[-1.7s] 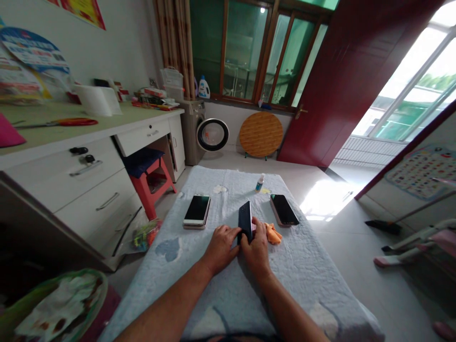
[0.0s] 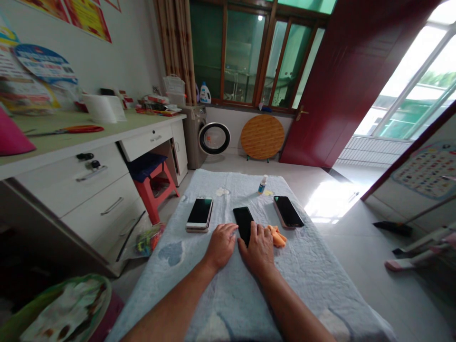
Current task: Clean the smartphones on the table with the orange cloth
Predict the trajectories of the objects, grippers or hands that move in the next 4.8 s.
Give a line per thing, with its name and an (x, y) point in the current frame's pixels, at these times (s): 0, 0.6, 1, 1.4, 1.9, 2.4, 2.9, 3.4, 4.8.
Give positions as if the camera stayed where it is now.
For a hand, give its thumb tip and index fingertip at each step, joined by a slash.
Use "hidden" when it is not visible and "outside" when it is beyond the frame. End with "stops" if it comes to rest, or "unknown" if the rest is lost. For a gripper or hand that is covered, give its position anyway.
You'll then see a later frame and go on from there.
blue smartphone: (245, 224) (247, 230) (283, 207) (288, 207) stops
white smartphone: (200, 213) (200, 213) (200, 213) (200, 213) (200, 213) (200, 213) (200, 213) (202, 212) (228, 219)
orange cloth: (277, 237) (277, 237) (277, 237) (277, 237) (277, 237) (277, 237) (277, 237) (277, 237) (268, 231)
left hand: (233, 236)/(240, 227) (232, 230)/(237, 224) (232, 229)/(236, 224) (233, 230)/(235, 225) (233, 230)/(235, 226) (232, 232)/(235, 227) (231, 232)/(235, 226) (208, 219)/(197, 206) (228, 231)/(221, 209)
right hand: (242, 238)/(250, 224) (249, 244)/(252, 225) (282, 218)/(288, 207) (286, 214)/(294, 207) (285, 215)/(294, 207) (283, 216)/(295, 207) (284, 216)/(294, 207) (284, 215)/(298, 206) (270, 228)/(269, 228)

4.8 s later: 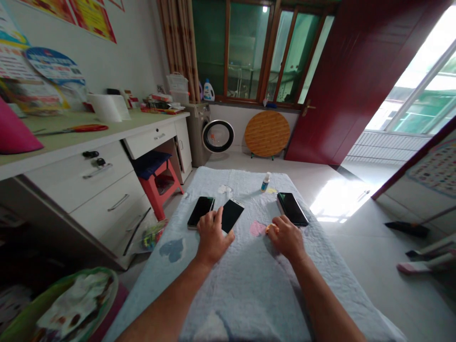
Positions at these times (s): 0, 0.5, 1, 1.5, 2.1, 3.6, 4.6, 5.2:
white smartphone: (229, 217) (234, 221) (237, 225) (240, 225) (243, 226) stops
orange cloth: (269, 230) (269, 226) (264, 231) (261, 229) (250, 227) (249, 218) (247, 220) (248, 222)
left hand: (229, 228)/(222, 207) (235, 233)/(227, 214) (240, 245)/(232, 218) (239, 243)/(237, 221) (243, 245)/(242, 228) stops
right hand: (273, 227)/(272, 227) (269, 224)/(268, 224) (265, 227)/(262, 226) (261, 228)/(262, 233) (255, 233)/(248, 232) (248, 221)/(248, 223) (246, 221)/(243, 224) (248, 222)/(247, 223)

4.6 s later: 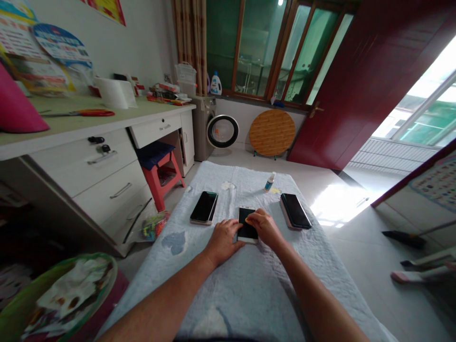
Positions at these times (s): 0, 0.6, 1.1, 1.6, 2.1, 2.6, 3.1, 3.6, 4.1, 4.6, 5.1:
orange cloth: (249, 219) (251, 220) (250, 217) (251, 222) (251, 214) (242, 204) (252, 206) (242, 204) (250, 218) (250, 228) (247, 204)
right hand: (249, 220)/(246, 222) (251, 220)/(250, 222) (252, 219)/(248, 214) (252, 228)/(246, 224) (255, 218)/(250, 214) (244, 205)/(240, 206) (255, 208)/(250, 206) (246, 206)/(241, 205) (254, 222)/(248, 221) (254, 231)/(247, 231) (250, 206)/(246, 205)

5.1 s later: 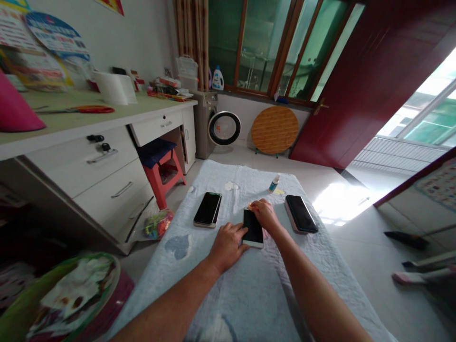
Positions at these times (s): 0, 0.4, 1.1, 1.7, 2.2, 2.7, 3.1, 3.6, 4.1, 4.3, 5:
white smartphone: (253, 227) (252, 227) (253, 226) (252, 223) (253, 221) (252, 219) (251, 215) (252, 208) (251, 207) (251, 205) (251, 198)
orange cloth: (252, 206) (242, 218) (255, 233) (256, 225) (258, 221) (255, 223) (254, 218) (254, 212) (253, 210) (252, 208) (252, 201)
left hand: (249, 246)/(249, 230) (249, 245)/(243, 215) (250, 244)/(248, 225) (250, 241)/(247, 223) (248, 237)/(248, 221) (248, 234)/(247, 218) (247, 230)/(247, 215) (246, 223)/(246, 209) (246, 220)/(246, 207) (246, 219)/(246, 206) (246, 211)/(247, 199)
right hand: (255, 208)/(250, 207) (246, 219)/(241, 221) (260, 239)/(252, 239) (260, 231)/(252, 229) (262, 226)/(253, 224) (260, 229)/(250, 225) (259, 224)/(250, 221) (259, 219)/(251, 213) (258, 216)/(250, 213) (257, 215)/(250, 212) (257, 206)/(250, 202)

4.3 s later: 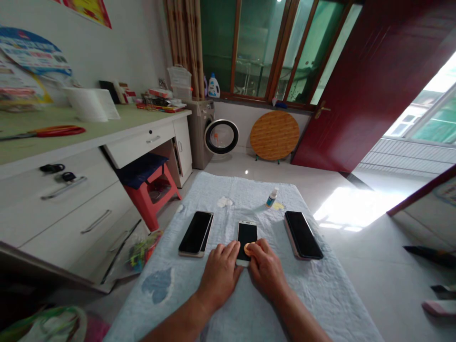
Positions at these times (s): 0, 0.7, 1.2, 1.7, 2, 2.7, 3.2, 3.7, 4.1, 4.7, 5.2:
white smartphone: (247, 243) (248, 232) (247, 232) (247, 233) (247, 231) (249, 231) (250, 223) (248, 223) stops
orange cloth: (249, 249) (249, 237) (249, 239) (248, 238) (251, 230) (253, 229) (253, 212) stops
left hand: (240, 265)/(240, 244) (242, 250)/(242, 233) (240, 252)/(242, 234) (242, 251)/(245, 234) (243, 250)/(245, 235) (249, 254)/(245, 218) (254, 244)/(245, 215) (251, 241)/(244, 217) (251, 238)/(244, 215) stops
right hand: (255, 260)/(246, 255) (255, 244)/(246, 239) (255, 247)/(246, 240) (253, 244)/(244, 239) (256, 236)/(248, 230) (258, 231)/(252, 226) (255, 216)/(250, 212) stops

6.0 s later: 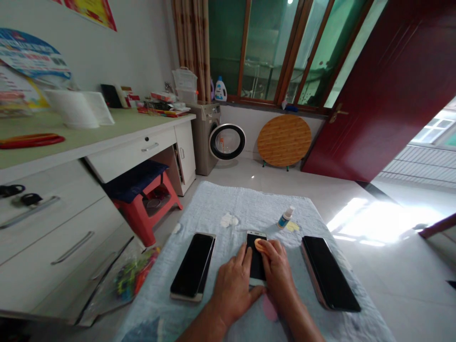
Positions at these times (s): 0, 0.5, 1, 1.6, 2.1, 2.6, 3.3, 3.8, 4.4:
white smartphone: (256, 257) (256, 258) (256, 257) (256, 257) (257, 257) (260, 261) (264, 269) (263, 266) (264, 273)
left hand: (261, 287)/(251, 248) (254, 288)/(249, 249) (262, 289)/(252, 247) (261, 288)/(253, 247) (261, 287)/(253, 248) (266, 293)/(254, 252) (267, 304)/(258, 259) (263, 299)/(257, 258) (267, 311)/(263, 268)
right hand: (264, 251)/(257, 242) (263, 251)/(255, 242) (264, 251)/(255, 243) (264, 250)/(256, 242) (264, 257)/(255, 253) (271, 254)/(262, 245) (270, 252)/(259, 245) (272, 255)/(263, 249) (262, 254)/(252, 245)

